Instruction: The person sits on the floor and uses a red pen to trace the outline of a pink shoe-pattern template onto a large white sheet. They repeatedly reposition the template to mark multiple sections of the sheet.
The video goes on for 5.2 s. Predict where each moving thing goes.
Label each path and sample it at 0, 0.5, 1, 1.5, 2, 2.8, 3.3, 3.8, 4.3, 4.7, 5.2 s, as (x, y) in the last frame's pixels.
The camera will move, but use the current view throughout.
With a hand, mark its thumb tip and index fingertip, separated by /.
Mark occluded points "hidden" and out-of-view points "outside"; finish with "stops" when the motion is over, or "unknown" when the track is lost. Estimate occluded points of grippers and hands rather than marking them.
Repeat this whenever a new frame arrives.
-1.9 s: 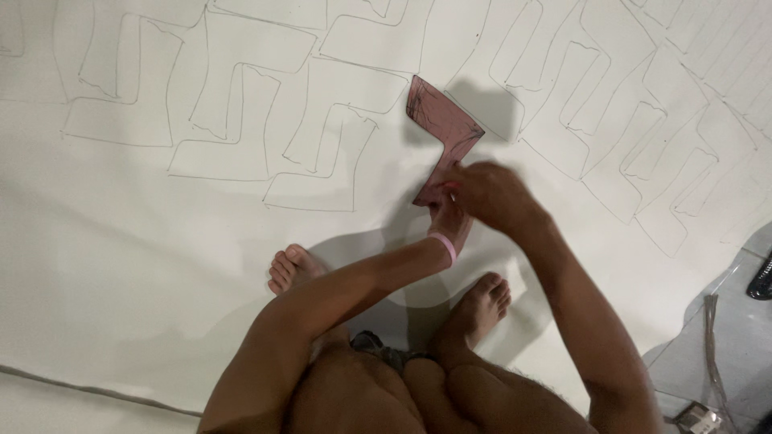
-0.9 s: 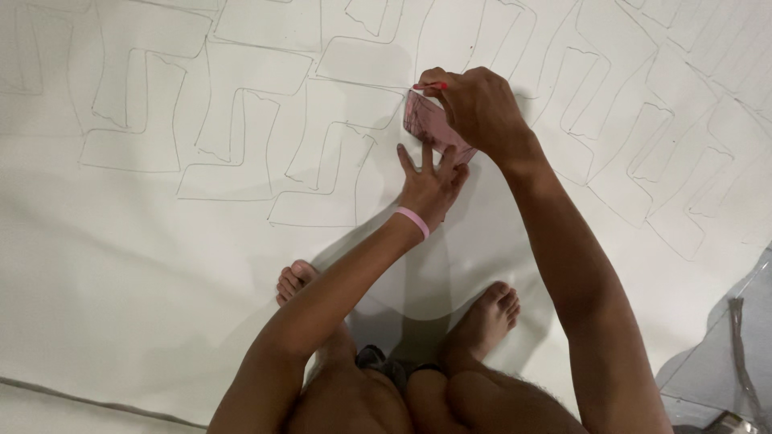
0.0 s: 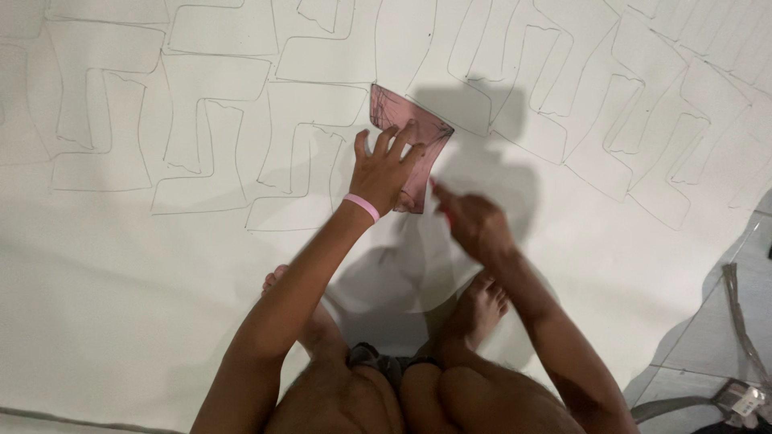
pink L-shaped shoe-pattern template: (426, 133) (425, 134) (376, 127) (379, 226) (379, 228) (367, 209) (369, 210) stops
red pen: (442, 207) (420, 237) (449, 263) (489, 299) (451, 262) (435, 253) stops
left hand: (410, 208)/(423, 147) (411, 209)/(422, 145) (362, 134)/(361, 108) (370, 214)/(354, 170) (354, 229)/(364, 183) (346, 213)/(361, 167) (350, 214)/(366, 169) (351, 214)/(369, 169) stops
right hand: (446, 208)/(434, 184) (422, 239)/(416, 227) (452, 270)/(448, 253) (477, 293)/(478, 288) (411, 270)/(435, 244) (411, 251)/(420, 229) (410, 254)/(421, 231) stops

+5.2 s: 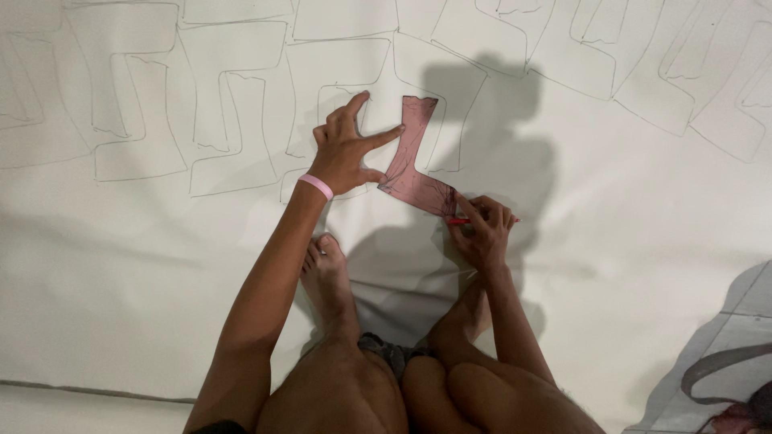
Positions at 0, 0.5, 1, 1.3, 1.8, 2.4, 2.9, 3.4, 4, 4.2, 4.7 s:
pink L-shaped shoe-pattern template: (405, 177) (406, 178) (405, 178) (404, 180) (404, 180) (405, 178) (407, 171) (421, 131) (411, 136) (421, 186) (417, 185)
red pen: (478, 221) (479, 221) (478, 221) (478, 222) (478, 222) (479, 222) (533, 140) (402, 179) (453, 103) (463, 107) (477, 217)
left hand: (383, 186)/(401, 136) (386, 166)/(400, 135) (384, 186)/(397, 136) (384, 188)/(397, 137) (385, 188)/(398, 138) (387, 189)/(399, 136) (399, 172)/(425, 144) (404, 189)/(427, 169) (425, 170)/(422, 152) (412, 168)/(413, 150) (396, 183)/(408, 186)
right hand: (451, 222)/(458, 197) (454, 225)/(459, 197) (459, 226)/(458, 199) (459, 226)/(458, 198) (453, 220)/(459, 196) (456, 218)/(460, 195) (501, 143)/(497, 125) (414, 192)/(392, 182) (454, 110)/(445, 95) (464, 111)/(454, 99) (472, 222)/(468, 204)

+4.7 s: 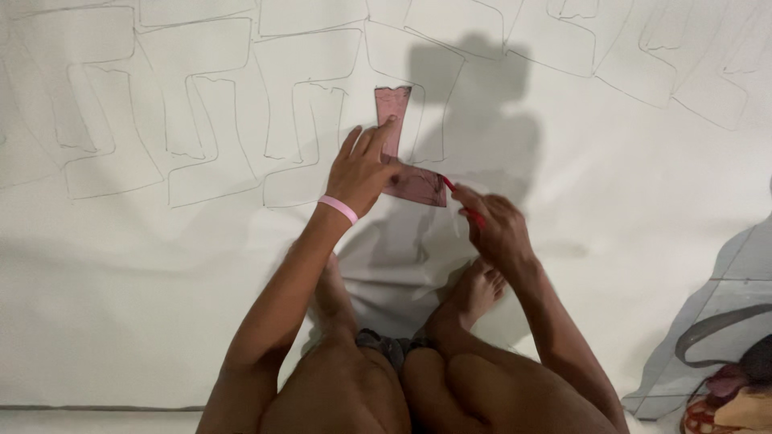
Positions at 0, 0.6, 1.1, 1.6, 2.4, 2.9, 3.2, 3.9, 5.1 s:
pink L-shaped shoe-pattern template: (403, 176) (402, 176) (383, 165) (475, 117) (515, 122) (516, 107) (512, 106) stops
red pen: (466, 204) (392, 212) (494, 236) (590, 240) (548, 188) (552, 173) (550, 172) (551, 172) (606, 121)
left hand: (381, 176)/(394, 177) (377, 174)/(386, 176) (363, 171)/(377, 143) (484, 185)/(452, 138) (398, 207)/(410, 192) (483, 177)/(464, 101) (476, 179)/(458, 109) (485, 175)/(464, 102) (502, 169)/(507, 145)
right hand: (461, 209)/(456, 191) (393, 217)/(385, 205) (494, 236)/(488, 228) (580, 232)/(571, 230) (496, 204)/(522, 163) (501, 191)/(518, 151) (500, 191)/(516, 151) (503, 191)/(519, 149) (576, 128)/(593, 105)

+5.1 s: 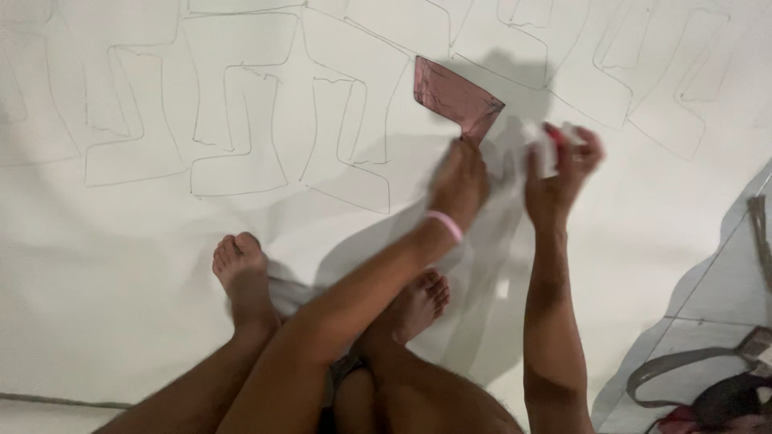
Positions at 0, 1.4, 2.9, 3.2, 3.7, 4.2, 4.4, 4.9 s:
pink L-shaped shoe-pattern template: (472, 111) (451, 102) (455, 104) (344, 174) (406, 202) stops
red pen: (558, 139) (446, 54) (499, 235) (524, 263) (481, 243) stops
left hand: (458, 180)/(465, 155) (469, 166)/(469, 149) (449, 151)/(468, 128) (370, 101)/(357, 103) (383, 203)/(391, 157) (392, 208)/(403, 159) stops
right hand: (531, 144)/(546, 120) (436, 51)/(433, 45) (503, 235)/(496, 227) (509, 244)/(501, 244) (444, 253)/(463, 221) (453, 246)/(468, 221) stops

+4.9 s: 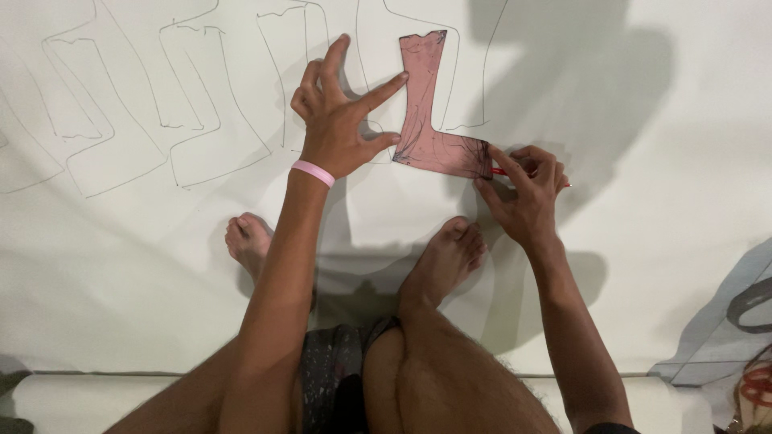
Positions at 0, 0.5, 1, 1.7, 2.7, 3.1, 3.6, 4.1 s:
pink L-shaped shoe-pattern template: (422, 137) (422, 139) (422, 138) (441, 142) (437, 132) stops
red pen: (520, 176) (519, 179) (518, 179) (530, 174) (528, 153) (525, 161) (524, 160) (526, 148)
left hand: (402, 147)/(404, 86) (402, 147)/(407, 86) (401, 146)/(407, 86) (424, 110)/(439, 59) (414, 152)/(432, 94) (413, 155)/(429, 104) (413, 145)/(428, 105) (420, 136)/(432, 95)
right hand: (478, 184)/(491, 151) (478, 184)/(491, 155) (477, 186)/(489, 155) (499, 175)/(518, 138) (488, 184)/(506, 133) (486, 183)/(496, 141) (485, 182)/(495, 142) (488, 175)/(503, 133)

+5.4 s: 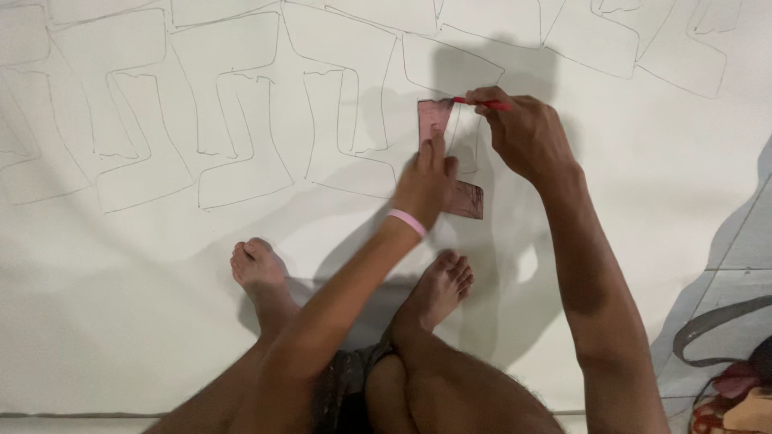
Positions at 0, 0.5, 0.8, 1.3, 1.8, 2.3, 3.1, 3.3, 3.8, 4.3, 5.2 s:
pink L-shaped shoe-pattern template: (451, 190) (430, 176) (435, 187) (433, 189) (419, 173) (489, 116) (561, 123) (548, 102) (543, 91) stops
red pen: (482, 104) (462, 207) (499, 241) (429, 226) (539, 266) (517, 289) (574, 198) (569, 178) stops
left hand: (447, 169)/(441, 148) (420, 184)/(421, 184) (431, 193)/(441, 192) (415, 183)/(434, 183) (398, 178)/(406, 144) (505, 140)/(485, 123) (531, 191)/(528, 143) (492, 149)/(477, 98) (504, 169)/(487, 94) (514, 172)/(492, 96) (516, 172)/(494, 97)
right hand: (482, 106)/(475, 96) (465, 210)/(457, 199) (500, 247)/(497, 233) (430, 235)/(425, 223) (542, 263)/(531, 258) (514, 279)/(521, 273) (528, 211)/(565, 171) (523, 191)/(550, 149) (514, 187)/(542, 147) (520, 188)/(546, 147) (522, 187)/(548, 146)

